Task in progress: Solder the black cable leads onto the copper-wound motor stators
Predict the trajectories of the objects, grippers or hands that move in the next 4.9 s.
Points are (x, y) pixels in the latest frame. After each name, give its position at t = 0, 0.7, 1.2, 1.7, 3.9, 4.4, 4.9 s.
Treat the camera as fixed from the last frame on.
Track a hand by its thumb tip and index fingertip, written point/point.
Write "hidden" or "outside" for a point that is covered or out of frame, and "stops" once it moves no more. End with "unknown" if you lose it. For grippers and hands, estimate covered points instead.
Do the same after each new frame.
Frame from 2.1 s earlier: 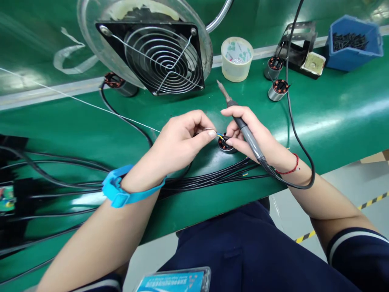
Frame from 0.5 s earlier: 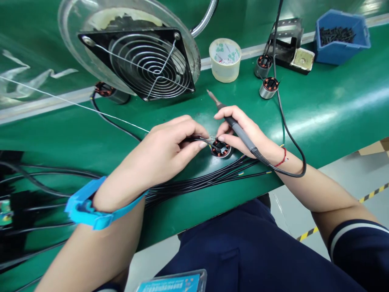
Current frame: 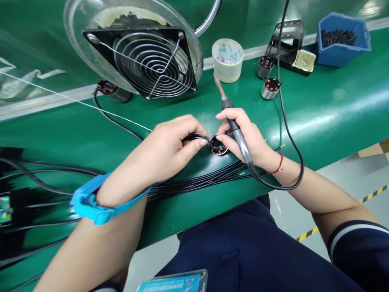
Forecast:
grey soldering iron: (235, 130) (237, 127) (229, 131) (233, 129) (263, 122) (260, 115) (257, 107)
copper-wound motor stator: (219, 145) (222, 144) (208, 142) (210, 141) (129, 92) (134, 86) (137, 85)
black cable with leads: (196, 137) (204, 136) (191, 133) (189, 131) (163, 142) (165, 131) (166, 129)
left hand: (205, 139)/(204, 144) (205, 135)/(208, 141) (202, 132)/(196, 144) (203, 132)/(197, 141) (121, 78)/(115, 74) (120, 63)/(119, 63) (117, 63)/(113, 61)
right hand: (219, 137)/(215, 120) (217, 135)/(217, 106) (218, 137)/(208, 119) (217, 137)/(213, 117) (241, 120)/(244, 105) unknown

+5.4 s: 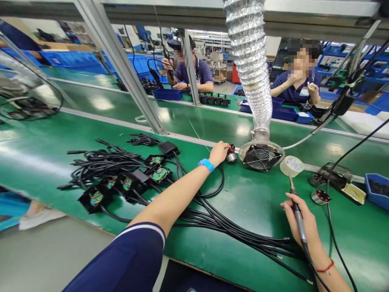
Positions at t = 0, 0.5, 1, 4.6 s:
left hand: (232, 149)/(230, 148) (230, 148)/(231, 149) (225, 144)/(224, 146) (226, 210)/(227, 209)

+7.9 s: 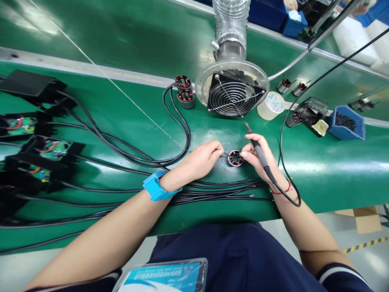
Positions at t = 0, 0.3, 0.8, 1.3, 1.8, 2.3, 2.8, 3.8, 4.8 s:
grey soldering iron: (260, 155) (260, 156) (250, 157) (294, 159) (294, 176) (284, 169) (284, 173) (281, 186) (276, 187)
copper-wound motor stator: (235, 159) (235, 159) (238, 159) (245, 152) stops
black cable with leads: hidden hidden hidden (239, 182) (241, 168) (241, 173) (239, 181) (205, 179) (208, 176)
left hand: (222, 150)/(221, 157) (223, 152)/(220, 158) (234, 154)/(230, 160) (231, 182)/(230, 184) (236, 174)/(230, 173) (242, 169)/(237, 172) (251, 173)/(242, 192) (233, 152)/(229, 153) (230, 149)/(229, 150)
right hand: (240, 152)/(246, 138) (239, 156)/(248, 139) (233, 165)/(238, 145) (274, 154)/(288, 139) (268, 169)/(286, 152) (263, 168)/(269, 150) (256, 174)/(272, 151) (267, 178)/(265, 170) (260, 179)/(259, 171)

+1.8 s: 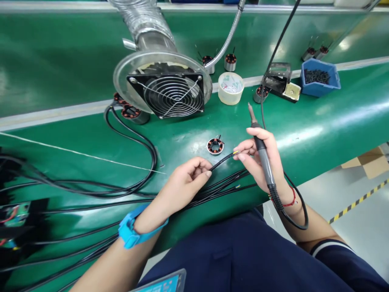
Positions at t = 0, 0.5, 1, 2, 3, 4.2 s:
grey soldering iron: (263, 154) (252, 150) (245, 157) (250, 170) (246, 173) (232, 145)
black cable with leads: (218, 163) (219, 168) (213, 178) (186, 187) (188, 182) (187, 185)
left hand: (211, 171)/(209, 172) (211, 165)/(213, 169) (217, 167)/(216, 188) (202, 150)/(200, 152) (200, 148)/(198, 150) (203, 146)/(202, 149)
right hand: (237, 156)/(246, 133) (229, 157)/(234, 136) (217, 168)/(225, 138) (235, 166)/(232, 159) (229, 169)/(227, 161) (219, 150)/(214, 133)

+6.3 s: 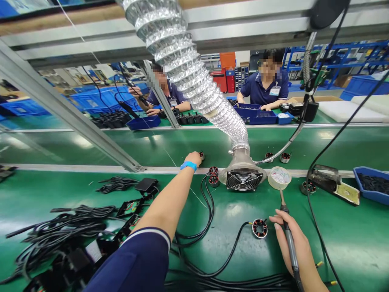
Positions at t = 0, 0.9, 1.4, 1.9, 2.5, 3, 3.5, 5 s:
grey soldering iron: (289, 239) (336, 230) (325, 224) (355, 236) (380, 252) (356, 245) (352, 237) (348, 238)
copper-wound motor stator: (200, 157) (303, 232) (302, 229) (295, 213) (300, 206) stops
copper-wound motor stator: hidden (293, 210) (294, 207) (290, 199) (291, 193) stops
pair of copper-wound stators: hidden hidden hidden hidden hidden (230, 156) (225, 155) (219, 156)
left hand: (208, 158)/(205, 154) (290, 228)/(290, 229) (282, 215)/(290, 222) (289, 210)/(290, 211) (225, 155)/(229, 155) (230, 161)/(228, 159) (229, 160)/(227, 155) (224, 156)/(219, 154)
right hand: (277, 224)/(275, 213) (315, 217)/(324, 204) (310, 216)/(314, 199) (339, 218)/(347, 207) (349, 223)/(363, 217) (330, 214)/(343, 206) (326, 211)/(339, 205) (326, 211)/(334, 204)

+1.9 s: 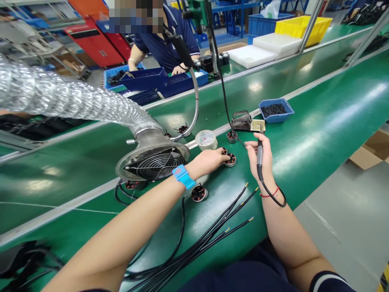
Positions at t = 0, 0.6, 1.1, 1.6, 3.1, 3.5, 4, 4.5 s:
grey soldering iron: (260, 152) (268, 155) (264, 158) (262, 154) (258, 156) (265, 156) (273, 150) (273, 150)
pair of copper-wound stators: hidden hidden (145, 144) (141, 146) (129, 151) (170, 149) (222, 147) (227, 146)
left hand: (225, 161)/(229, 161) (105, 148)/(118, 145) (150, 150)/(149, 148) (151, 148)/(147, 144) (139, 148)/(132, 149) unknown
right hand: (249, 147)/(253, 136) (252, 147)/(259, 137) (246, 147)/(255, 136) (244, 146)/(253, 137) (241, 146)/(248, 138) (250, 147)/(257, 137) (260, 142)/(267, 134) (259, 144)/(266, 133)

